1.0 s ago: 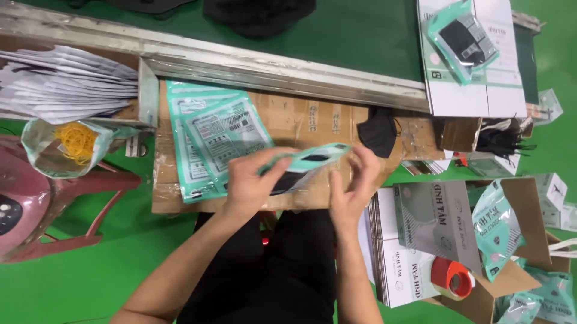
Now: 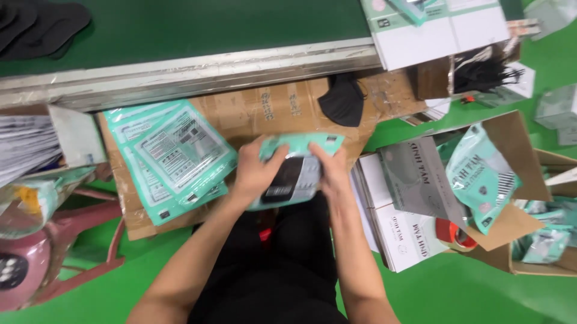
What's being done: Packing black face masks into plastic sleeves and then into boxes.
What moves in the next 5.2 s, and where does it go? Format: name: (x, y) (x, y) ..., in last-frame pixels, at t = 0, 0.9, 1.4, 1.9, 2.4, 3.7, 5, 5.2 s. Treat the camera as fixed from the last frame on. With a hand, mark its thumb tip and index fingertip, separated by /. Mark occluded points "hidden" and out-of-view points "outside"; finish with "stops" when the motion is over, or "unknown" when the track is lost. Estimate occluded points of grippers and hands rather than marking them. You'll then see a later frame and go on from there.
teal plastic sleeve filled with black masks: (293, 171) (284, 119) stops
teal printed plastic sleeve: (185, 151) (185, 151) (136, 147) (124, 179) (139, 160) stops
stack of black face masks: hidden hidden hidden hidden (19, 12) (264, 155) (239, 166) (249, 160)
single black face mask: (343, 102) (343, 102) (343, 102) (343, 102) (343, 102) (297, 135) hidden hidden
left hand: (287, 147)/(284, 142) (105, 63)/outside (113, 177)/(61, 161) (155, 167)/(130, 139) (134, 201)/(94, 177) (252, 158)/(258, 147) (248, 177)/(221, 137) (191, 184)/(181, 170)
right hand: (312, 146)/(314, 141) (236, 148)/(248, 120) (173, 157)/(180, 120) (163, 55)/(168, 10) (190, 158)/(190, 138) (314, 155)/(315, 156) (259, 174)/(261, 147) (271, 154)/(277, 134)

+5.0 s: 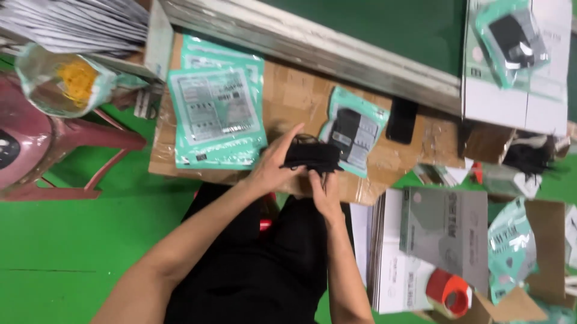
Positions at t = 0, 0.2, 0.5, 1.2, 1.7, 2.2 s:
teal printed plastic sleeve: (216, 108) (216, 108) (211, 106) (274, 102) (295, 110) (320, 161)
stack of black face masks: (312, 156) (316, 154) (252, 160) (284, 163) (316, 109) (314, 165)
left hand: (302, 169)/(299, 123) (251, 153)/(252, 136) (227, 148)/(230, 139) (258, 139)/(248, 122) (299, 171)/(302, 165) (307, 166)/(307, 151)
right hand: (307, 171)/(320, 147) (325, 157)/(337, 142) (271, 153)/(272, 142) (304, 147)/(313, 133) (309, 155)/(304, 153) (349, 174)/(360, 158)

